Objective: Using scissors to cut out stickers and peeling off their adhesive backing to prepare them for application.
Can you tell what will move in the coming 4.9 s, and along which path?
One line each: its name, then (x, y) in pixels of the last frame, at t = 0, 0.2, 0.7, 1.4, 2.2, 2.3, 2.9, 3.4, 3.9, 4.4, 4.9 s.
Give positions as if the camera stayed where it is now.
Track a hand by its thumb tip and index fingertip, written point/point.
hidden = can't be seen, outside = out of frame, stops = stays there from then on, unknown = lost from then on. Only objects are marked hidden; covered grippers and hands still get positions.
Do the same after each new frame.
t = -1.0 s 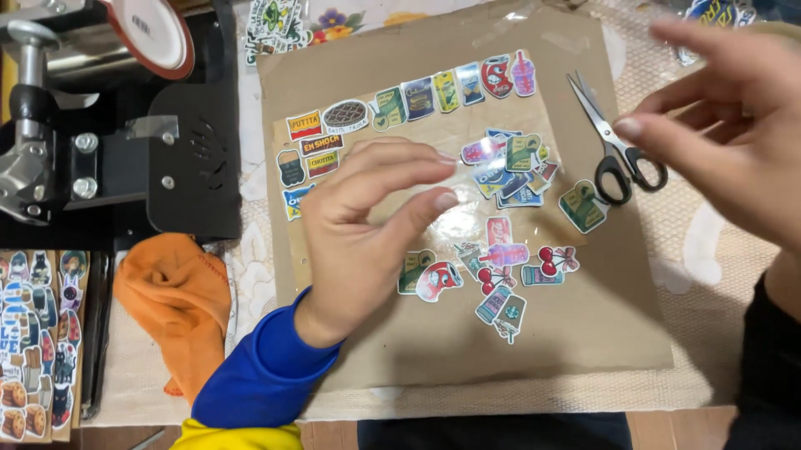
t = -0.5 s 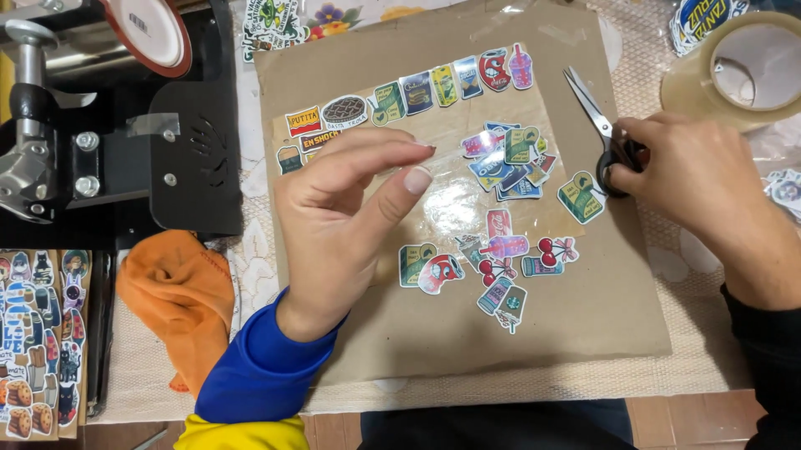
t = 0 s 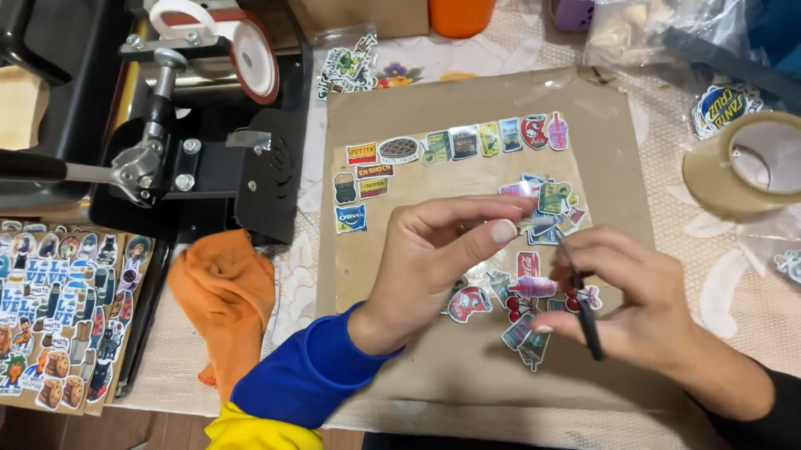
black-handled scissors: (581, 297) (552, 277) (549, 257) (585, 294) (656, 176) stops
red cartoon sticker with white back: (467, 302) (467, 302) (467, 302) (467, 302) (467, 302) (467, 302) (467, 302) (467, 302) (467, 302) (470, 305) (499, 258)
small piece of clear tape: (519, 219) (517, 216) (517, 211) (487, 147) (275, 104) (276, 105) (314, 112) (345, 110) (354, 116) (373, 114) (386, 126)
left hand: (511, 230)/(521, 213) (508, 229)/(517, 208) (506, 221)/(514, 204) (512, 238)/(484, 128) (352, 160)/(256, 72) (352, 162)/(258, 75) (379, 179)/(302, 86) (395, 177)/(332, 87) (399, 178)/(342, 92) (413, 183)/(360, 92) (440, 194)/(385, 98)
right hand: (537, 328)/(559, 269) (515, 318)/(537, 272) (513, 303)/(537, 269) (659, 349)/(590, 350) (598, 208)/(619, 175) (561, 245)/(575, 213) (478, 311)/(480, 294) (542, 244)/(531, 219) (513, 336)/(498, 283) (468, 311)/(473, 306) (504, 257)/(490, 246)

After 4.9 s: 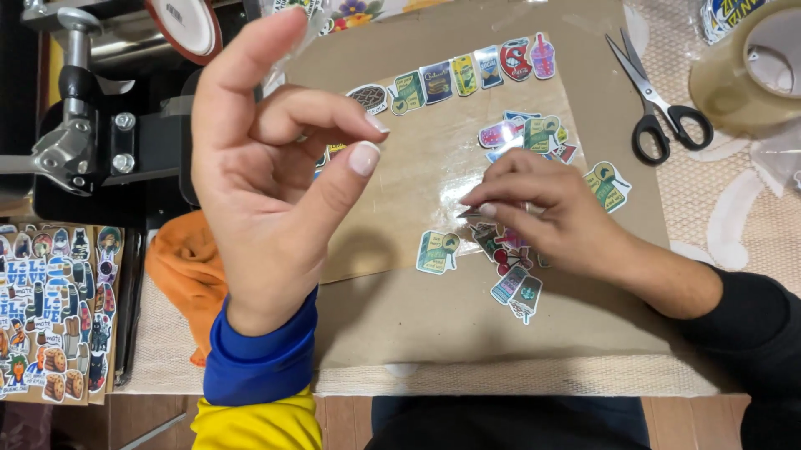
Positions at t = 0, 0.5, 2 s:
red cartoon sticker with white back: (476, 211) (516, 212) (544, 219)
left hand: (370, 143)/(281, 25) (422, 188)/(364, 106) (512, 287)/(519, 286)
right hand: (480, 210)/(463, 200) (566, 249)/(538, 240) (603, 282)/(563, 272)

